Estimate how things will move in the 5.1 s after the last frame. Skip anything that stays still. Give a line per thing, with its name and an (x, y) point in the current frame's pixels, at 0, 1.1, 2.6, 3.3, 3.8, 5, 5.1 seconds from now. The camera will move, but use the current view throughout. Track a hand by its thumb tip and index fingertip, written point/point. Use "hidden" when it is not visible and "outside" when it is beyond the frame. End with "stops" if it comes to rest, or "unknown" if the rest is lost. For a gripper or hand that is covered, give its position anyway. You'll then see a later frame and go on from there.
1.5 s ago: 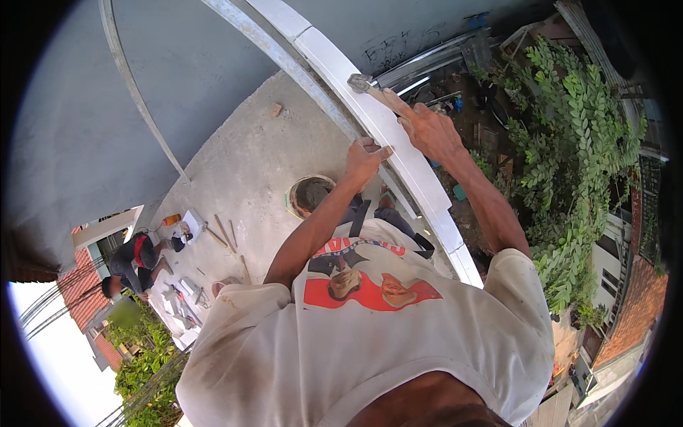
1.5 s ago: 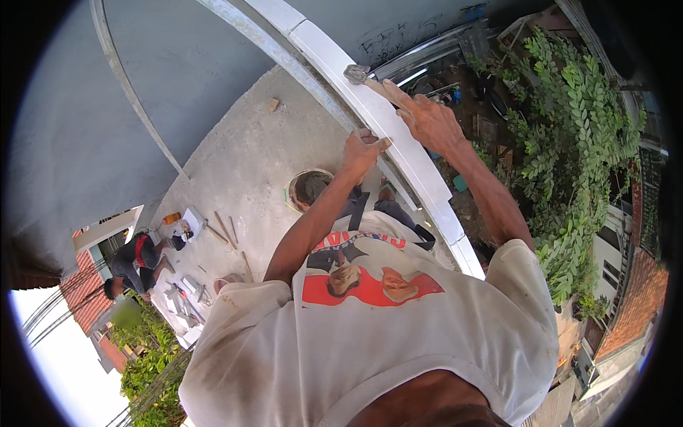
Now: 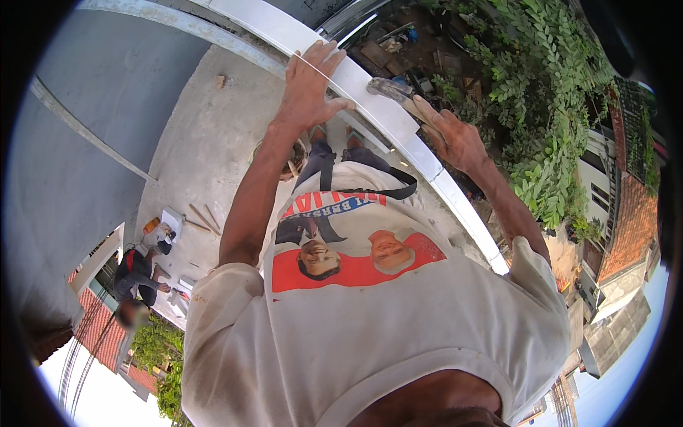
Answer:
claw hammer with wooden handle: (409, 104) (424, 123) (391, 209) (349, 189) (357, 176) stops
mortar bucket with green handle grip: (292, 162) (292, 162) (292, 162) (292, 162) (292, 162) (192, 196) (176, 196)
trowel with wooden handle: (289, 165) (289, 165) (289, 165) (289, 165) (289, 165) (211, 177) (190, 178)
left hand: (347, 95)/(340, 49) (345, 96)/(359, 62) (292, 206)/(296, 211) (277, 244)/(254, 234) (256, 231)/(239, 223) (158, 191)/(168, 194) (141, 191)/(152, 194)
right hand: (427, 132)/(419, 101) (438, 152)/(433, 122) (381, 215)/(380, 217) (347, 206)/(353, 193) (314, 181)/(318, 175) (215, 190)/(221, 182) (198, 194)/(200, 186)

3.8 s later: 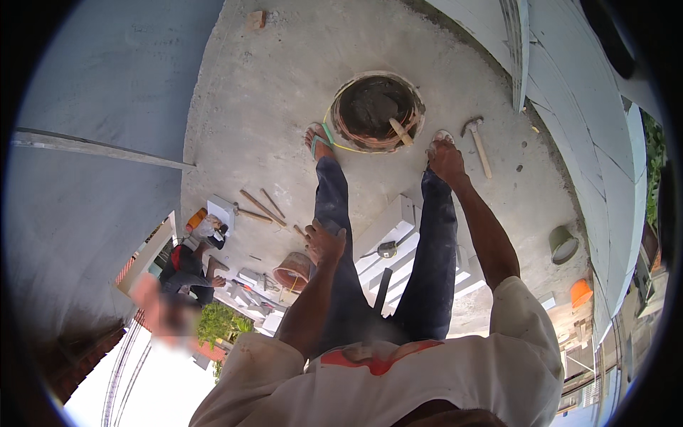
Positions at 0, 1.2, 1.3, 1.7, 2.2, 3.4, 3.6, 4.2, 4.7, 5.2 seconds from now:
mortar bucket with green handle grip: (376, 112) (210, 213) (171, 224) (99, 207) (99, 129) (100, 69) (96, 62) (86, 62) (62, 58) hidden
trowel with wooden handle: (395, 124) (266, 151) (219, 157) (147, 217) (137, 132) hidden hidden hidden outside (135, 24)
left hand: (343, 233)/(315, 222) (147, 208)/(169, 211) (114, 219)/(135, 219) (65, 210)/(80, 213) (69, 155)/(83, 150) (72, 103)/(86, 92) (66, 93)/(81, 82) (57, 85)/(72, 75) unknown
right hand: (431, 152)/(436, 142) (267, 185)/(277, 168) (228, 202)/(230, 184) (156, 263)/(167, 248) (139, 179)/(147, 148) unknown

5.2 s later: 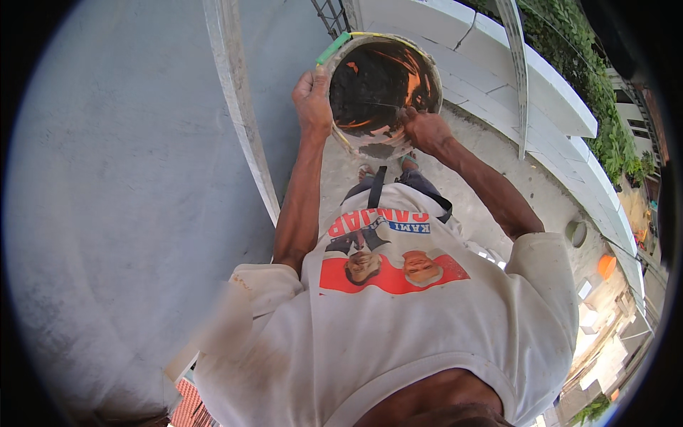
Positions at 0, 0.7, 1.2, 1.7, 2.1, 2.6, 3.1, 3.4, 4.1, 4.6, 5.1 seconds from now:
mortar bucket with green handle grip: (382, 97) (369, 91) (353, 117) (352, 120) (358, 113) (380, 118) (385, 110) (375, 110) (388, 145) (438, 160) (438, 161)
trowel with wooden handle: (390, 110) (373, 125) (457, 13) (483, 34) (468, 87) (400, 114) (379, 142) (453, 115) outside (506, 15) (523, 46)
left hand: (320, 67)/(329, 82) (300, 86)/(315, 90) (295, 117)/(307, 117) (296, 124)/(303, 123) (302, 105)/(313, 109) (339, 87)/(340, 103) (333, 88)/(343, 96) (317, 114)/(327, 109) (352, 178)/(356, 174) (410, 196)/(409, 187) (416, 203)/(414, 195)
right hand: (411, 128)/(408, 117) (399, 147)/(395, 149) (469, 45)/(472, 42) (488, 76)/(496, 52) (464, 124)/(475, 113) (409, 142)/(410, 133) (398, 169)/(396, 158) (473, 153)/(474, 155) (574, 32)/(563, 29) (532, 35)/(527, 33) (540, 42)/(543, 42)

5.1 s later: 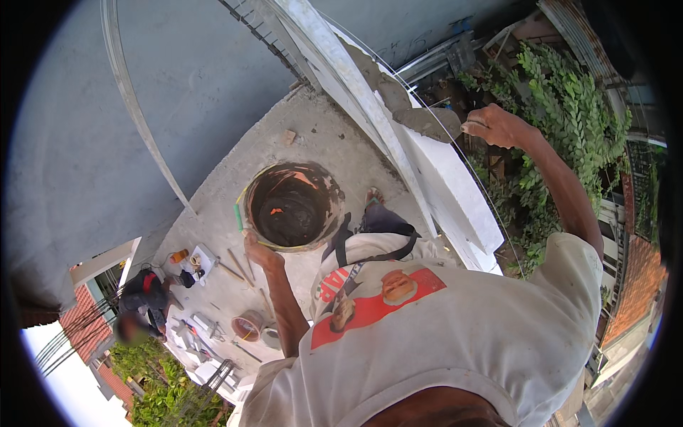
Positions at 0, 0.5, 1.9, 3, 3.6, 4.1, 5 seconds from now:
mortar bucket with green handle grip: (292, 206) (292, 207) (317, 201) (327, 217) (319, 216) (318, 213) (317, 250)
trowel with wooden handle: (440, 124) (412, 74) (388, 189) (325, 204) (352, 221) (367, 208) (324, 238)
black and yellow tape measure: hidden hidden hidden hidden hidden (302, 318) (330, 319)
left hand: (247, 232)/(253, 224) (244, 232)/(250, 222) (266, 191)/(275, 202) (268, 201)/(277, 203) (277, 212)/(284, 223) (297, 229)/(303, 229) (332, 311)/(328, 325)
right hand: (466, 126)/(478, 128) (428, 63)/(438, 62) (396, 249)/(400, 230) (335, 252)/(332, 245) (350, 243)/(347, 231) (357, 217)/(352, 199) (400, 256)/(391, 248)

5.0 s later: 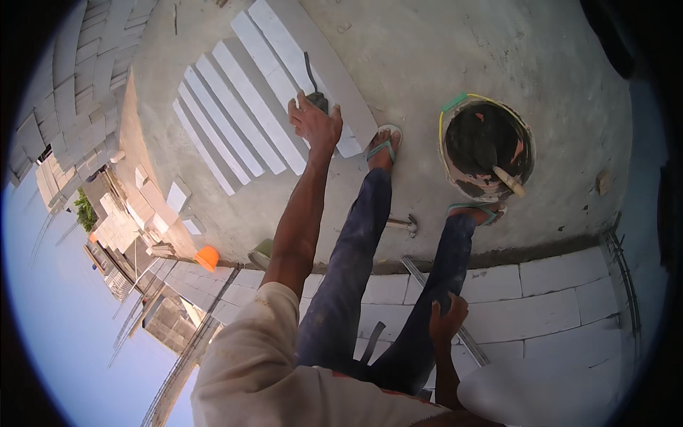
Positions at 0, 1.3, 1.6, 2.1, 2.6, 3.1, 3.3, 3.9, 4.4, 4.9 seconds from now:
black and yellow tape measure: (316, 104) (402, 93) (402, 93) (402, 93) (402, 93) hidden hidden hidden hidden hidden
white lightweight concrete block: (312, 67) (306, 52) (321, 41) (396, 182) outside hidden outside outside outside outside
left hand: (334, 108)/(299, 94) (352, 254)/(336, 232) (355, 245)/(341, 226) (364, 208)/(381, 204) (429, 303)/(428, 302) outside outside outside outside outside
right hand: (437, 303)/(451, 294) (323, 116)/(334, 83) (348, 102)/(349, 55) (388, 260)/(379, 176) outside outside outside outside outside outside

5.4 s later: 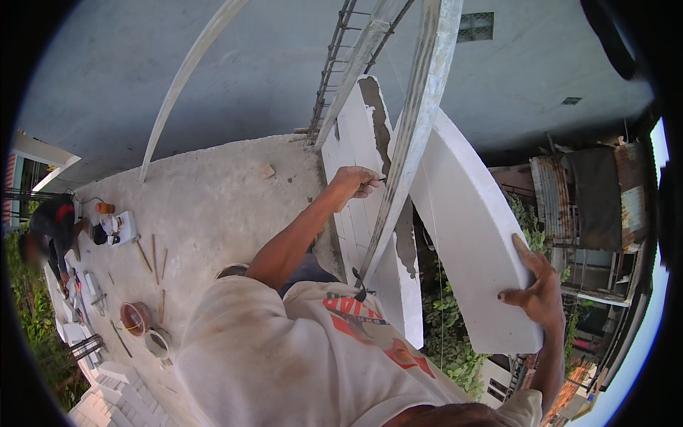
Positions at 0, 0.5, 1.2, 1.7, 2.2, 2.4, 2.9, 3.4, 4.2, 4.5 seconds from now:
white lightweight concrete block: (470, 230) (470, 229) (441, 175) (424, 159) (418, 170) (416, 171) (409, 175) (410, 165) (421, 184) (421, 184)
left hand: (370, 170)/(375, 179) (402, 191)/(401, 193) (387, 125)/(384, 131) (374, 108)/(370, 114) (372, 109)/(368, 115) (372, 111)/(366, 117) (374, 114)/(370, 119) (375, 116)/(367, 115) (292, 232)/(288, 234) (276, 288)/(271, 294)
right hand: (507, 301)/(519, 240) (507, 301)/(518, 240) (464, 239)/(484, 189) (440, 211)/(459, 166) (429, 212)/(450, 169) (425, 213)/(446, 172) (418, 214)/(440, 174) (415, 215)/(438, 177) (394, 274)/(426, 249) (322, 336)/(324, 327)

